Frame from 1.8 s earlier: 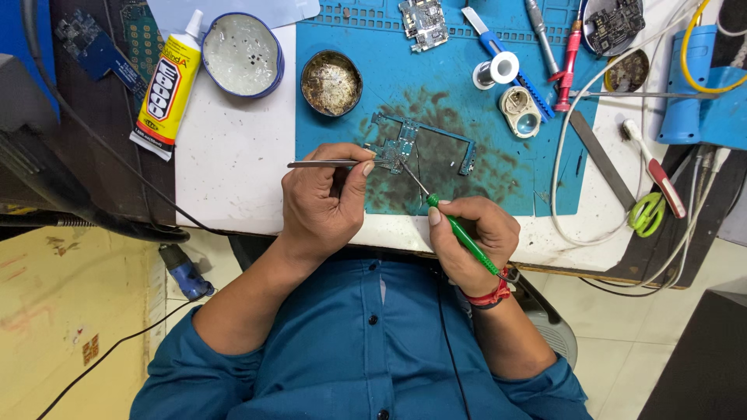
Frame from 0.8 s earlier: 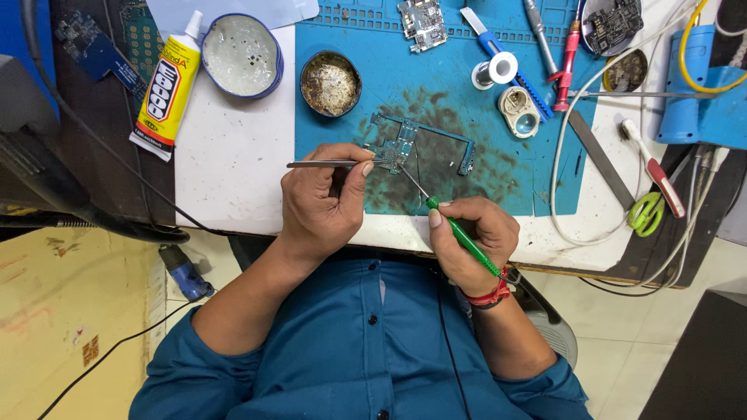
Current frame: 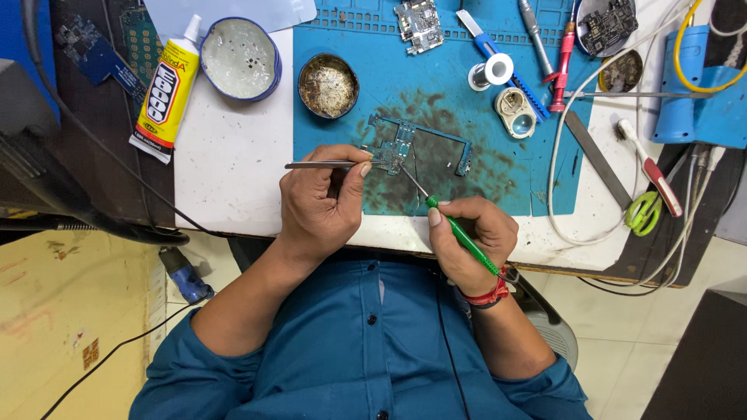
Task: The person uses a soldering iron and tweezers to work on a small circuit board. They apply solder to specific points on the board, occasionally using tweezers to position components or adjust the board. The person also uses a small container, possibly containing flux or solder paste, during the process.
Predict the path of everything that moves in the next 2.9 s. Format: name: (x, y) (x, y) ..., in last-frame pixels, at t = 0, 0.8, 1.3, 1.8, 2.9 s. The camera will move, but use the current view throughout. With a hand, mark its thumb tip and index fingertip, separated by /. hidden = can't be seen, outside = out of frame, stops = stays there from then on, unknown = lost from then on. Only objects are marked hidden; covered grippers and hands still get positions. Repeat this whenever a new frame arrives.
metal tweezers: (337, 165) (337, 165) (337, 166) (337, 164) (274, 143)
green-handled soldering iron: (447, 219) (449, 221) (447, 219) (446, 218) (520, 208)
left hand: (366, 163)/(364, 156) (365, 163)/(365, 156) (366, 163)/(364, 156) (366, 162)/(364, 155) (461, 317)/(415, 307)
right hand: (437, 211)/(444, 208) (438, 212)/(445, 208) (438, 210)/(445, 206) (437, 210)/(444, 206) (521, 207)/(531, 201)

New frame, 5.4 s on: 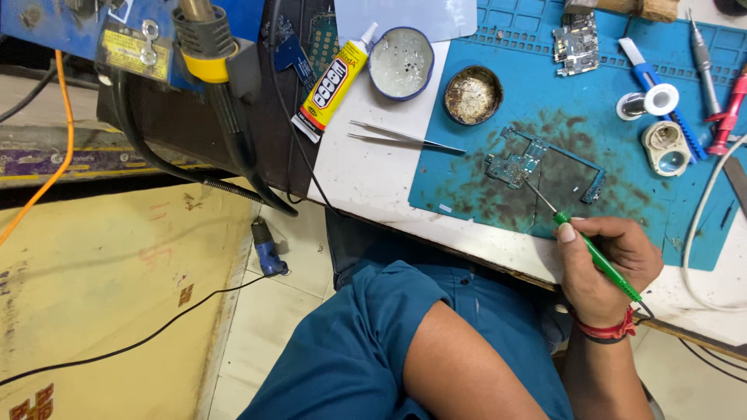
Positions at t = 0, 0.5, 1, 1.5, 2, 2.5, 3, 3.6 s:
green-handled soldering iron: (579, 236) (577, 237) (576, 240) (581, 237) (576, 241) (557, 237) stops
teal circuit board with long thin arm: (529, 159) (529, 159) (529, 159) (529, 159) (516, 169) stops
right hand: (571, 226)/(579, 230) (570, 226)/(577, 229) (565, 230)/(575, 228) (571, 230)/(587, 225) (568, 232)/(580, 228) (543, 229)/(556, 224) stops

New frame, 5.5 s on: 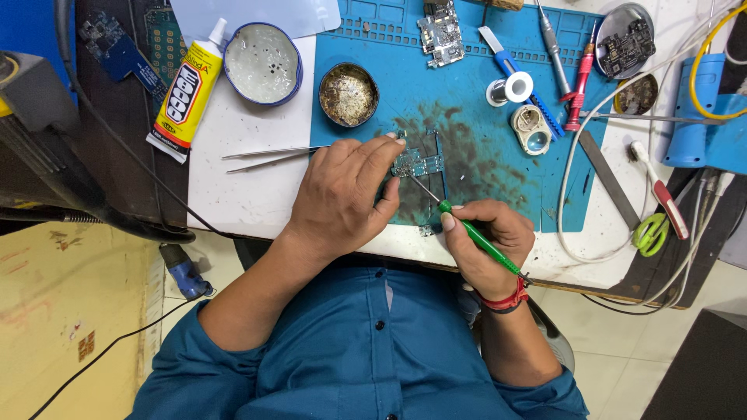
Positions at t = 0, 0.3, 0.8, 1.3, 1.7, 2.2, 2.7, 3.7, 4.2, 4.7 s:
green-handled soldering iron: (462, 223) (463, 223) (464, 222) (464, 223) (464, 224) (464, 223) (465, 222) (492, 232) (493, 251) (462, 230)
right hand: (450, 216)/(459, 212) (451, 216)/(458, 212) (449, 216)/(457, 213) (450, 216)/(459, 213) (450, 217)/(460, 215) (451, 217)/(460, 213) (450, 217)/(459, 214) (483, 225)/(492, 218) (484, 243)/(488, 234) (449, 224)/(457, 215)

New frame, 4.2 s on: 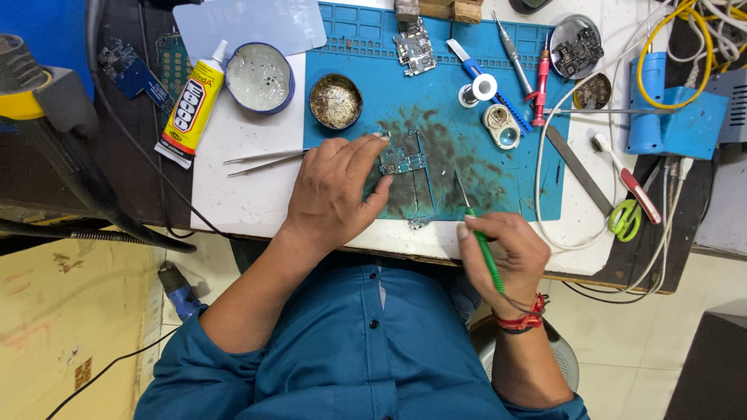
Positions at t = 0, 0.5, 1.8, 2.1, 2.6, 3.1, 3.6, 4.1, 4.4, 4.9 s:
green-handled soldering iron: (479, 236) (449, 219) (441, 213) stops
left hand: (386, 181)/(382, 139) (374, 175)/(387, 132) stops
right hand: (470, 229)/(473, 220) (437, 214)/(444, 204) (427, 206)/(434, 202) stops

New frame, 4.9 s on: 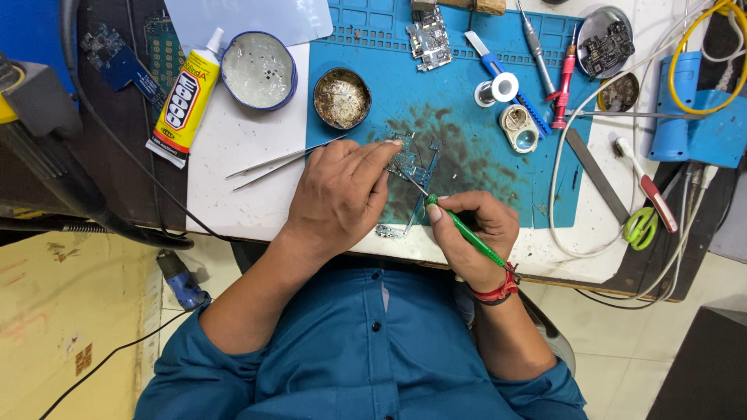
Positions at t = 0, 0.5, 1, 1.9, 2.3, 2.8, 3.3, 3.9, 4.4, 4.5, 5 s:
green-handled soldering iron: (451, 216) (450, 217) (453, 218) (478, 215) (482, 215) (494, 213) (449, 224) (449, 217) stops
teal circuit board with long thin arm: (411, 168) (410, 168) (410, 168) (406, 169) (406, 173) (392, 159) (391, 151) stops
small round tin of brown flux: (342, 98) (342, 98) (342, 98) (342, 98) (351, 69) stops
left hand: (382, 175)/(395, 140) (382, 174)/(394, 141) (382, 175)/(394, 140) (394, 199)/(384, 147) (386, 199)/(417, 142) (404, 187)/(372, 145) (389, 182)/(371, 139) stops
right hand: (435, 209)/(442, 205) (436, 210)/(444, 206) (442, 210)/(449, 207) (467, 206)/(477, 199) (475, 207)/(485, 200) (488, 208)/(499, 202) (439, 217)/(449, 211) stops

